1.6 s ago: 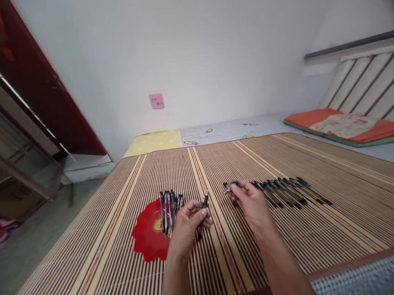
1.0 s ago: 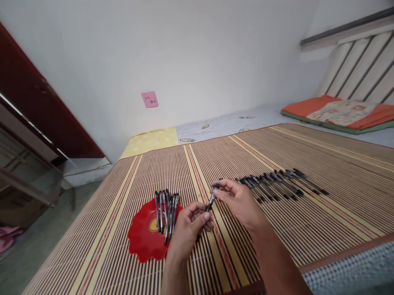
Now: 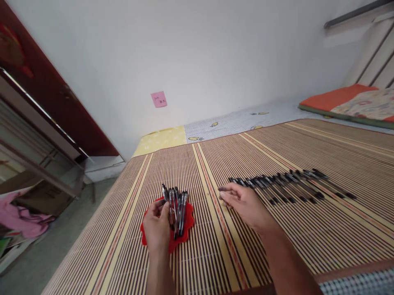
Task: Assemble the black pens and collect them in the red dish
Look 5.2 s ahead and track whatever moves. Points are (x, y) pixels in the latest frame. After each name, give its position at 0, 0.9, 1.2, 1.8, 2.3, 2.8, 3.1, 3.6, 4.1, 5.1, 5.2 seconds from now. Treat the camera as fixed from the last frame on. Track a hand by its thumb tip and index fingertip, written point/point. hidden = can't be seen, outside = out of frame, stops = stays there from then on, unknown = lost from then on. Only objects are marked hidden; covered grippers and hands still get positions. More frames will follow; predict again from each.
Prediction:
black pen with clear barrel: hidden (237, 188) (237, 188) (234, 187) (230, 194) (207, 201) (205, 202) (211, 202) (222, 204) (226, 207) (226, 207)
thin black ink refill: hidden hidden hidden hidden hidden (241, 192) (240, 195) (235, 190) (243, 174) (241, 175) (238, 177)
left hand: (168, 201)/(166, 201) (168, 196)/(167, 200) (184, 193)/(184, 201) (205, 197)/(206, 206) (211, 198)/(211, 208) (211, 198)/(208, 196) (206, 198)/(204, 194) (213, 200)/(214, 196) (221, 204)/(224, 201) (225, 208)/(231, 206) (225, 207)/(231, 205)
right hand: (220, 193)/(218, 191) (285, 169)/(282, 175) (250, 185)/(246, 185) (241, 199)/(239, 197) (236, 205)/(236, 204) (218, 216)/(221, 218) (239, 195)/(239, 198) (238, 194)/(237, 198) (239, 177)/(241, 176) (238, 177)/(240, 176) (235, 179)/(237, 179)

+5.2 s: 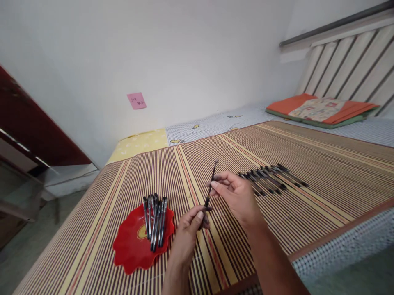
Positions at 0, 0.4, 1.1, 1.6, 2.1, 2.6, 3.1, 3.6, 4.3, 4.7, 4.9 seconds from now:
black pen with clear barrel: (204, 211) (199, 216) (200, 215) (202, 214) (201, 215) (199, 215) (197, 215) (198, 214) (197, 214) (188, 209) (186, 209)
thin black ink refill: (212, 179) (201, 189) hidden hidden hidden hidden hidden hidden hidden hidden hidden
left hand: (204, 211)/(210, 208) (200, 207)/(204, 205) (203, 208)/(206, 207) (204, 210)/(212, 207) (203, 211)/(209, 207) (202, 210)/(205, 207) (205, 212)/(202, 212) (206, 212)/(201, 212) (203, 209)/(202, 211) (192, 204)/(190, 204) (189, 203)/(186, 203)
right hand: (211, 182)/(213, 181) (201, 194)/(202, 193) (207, 188)/(201, 186) (212, 193)/(205, 196) (206, 197)/(203, 199) (203, 195)/(205, 197) (199, 196)/(206, 200) (199, 195)/(204, 198) (197, 194)/(203, 198) (228, 172)/(222, 174) (233, 177)/(227, 173)

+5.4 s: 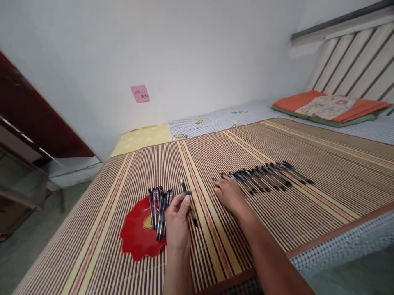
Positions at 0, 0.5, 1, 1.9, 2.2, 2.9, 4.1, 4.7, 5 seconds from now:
black pen with clear barrel: (189, 204) (190, 204) (200, 206) (204, 208) (171, 199) (159, 211) hidden hidden hidden
clear and black pen cap: (215, 181) (214, 199) (219, 172) (205, 187) (170, 182) (159, 194) hidden hidden hidden
left hand: (191, 195)/(189, 195) (189, 194)/(189, 193) (203, 202)/(206, 196) (207, 203)/(206, 205) (172, 197)/(171, 196) (159, 204)/(157, 207) (146, 199)/(178, 185) (148, 203)/(181, 183) (144, 205)/(176, 181)
right hand: (217, 187)/(214, 186) (213, 207)/(213, 200) (216, 174)/(217, 172) (203, 193)/(206, 193) (202, 194)/(200, 192) (206, 191)/(205, 191) (225, 168)/(199, 181) (229, 167)/(199, 175) (230, 166)/(198, 175)

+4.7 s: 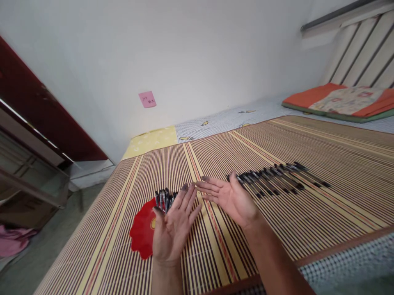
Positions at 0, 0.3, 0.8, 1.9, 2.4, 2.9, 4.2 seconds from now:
left hand: (154, 205)/(185, 185) (150, 206)/(180, 184) (152, 205)/(181, 186) (105, 227)/(138, 190) (101, 228)/(122, 201) (108, 227)/(130, 195) (142, 211)/(182, 188)
right hand: (232, 169)/(202, 178) (233, 169)/(201, 178) (231, 169)/(201, 179) (263, 165)/(224, 164) (283, 165)/(244, 161) (250, 165)/(211, 180) (239, 166)/(206, 179)

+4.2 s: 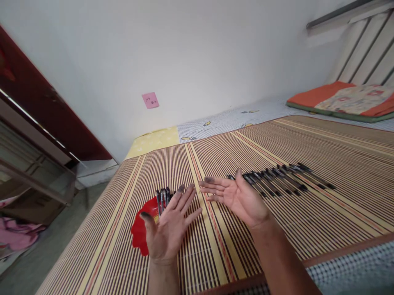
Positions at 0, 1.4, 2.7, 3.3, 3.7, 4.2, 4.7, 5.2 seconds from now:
black pen with clear barrel: hidden hidden (236, 186) (221, 193) (192, 202) (196, 204) (185, 204) (184, 205)
thin black ink refill: hidden hidden hidden hidden (236, 186) (235, 187) (215, 187) (193, 195)
left hand: (142, 208)/(181, 187) (165, 212)/(162, 213) (166, 201)/(171, 198) (188, 200)/(192, 196) (195, 199)/(194, 196) (197, 200)/(199, 192) (194, 199)/(195, 196) (196, 201)/(194, 200)
right hand: (239, 166)/(205, 179) (233, 170)/(230, 184) (241, 190)/(239, 192) (228, 201)/(229, 204) (207, 204)/(205, 205) (238, 191)/(238, 192) (220, 192)/(220, 195) (200, 203)/(202, 205)

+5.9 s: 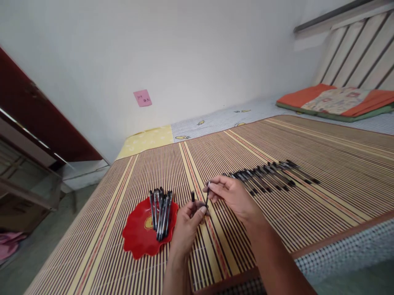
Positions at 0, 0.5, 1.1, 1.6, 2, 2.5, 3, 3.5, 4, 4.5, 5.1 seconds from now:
black pen with clear barrel: (193, 206) (199, 209) (202, 209) (203, 210) (202, 211) (202, 217) (200, 219) (200, 219) (198, 215) (194, 206) (189, 203)
thin black ink refill: (207, 199) (227, 175) (226, 179) (226, 179) (206, 193) hidden hidden hidden hidden hidden hidden
left hand: (207, 205)/(206, 205) (202, 201)/(213, 201) (206, 203)/(215, 200) (206, 204)/(215, 200) (203, 203)/(210, 205) (205, 208)/(206, 213) (205, 208)/(204, 213) (205, 206)/(203, 212) (203, 206)/(202, 211) (200, 202)/(196, 206) (195, 198)/(193, 204)
right hand: (208, 184)/(208, 185) (245, 161)/(244, 164) (236, 165)/(235, 165) (238, 165)/(236, 165) (207, 188)/(204, 188) (203, 196)/(207, 196) (203, 195)/(207, 194) (203, 191)/(206, 192) (200, 193)/(200, 192) (196, 188)/(194, 190) (220, 185)/(219, 180)

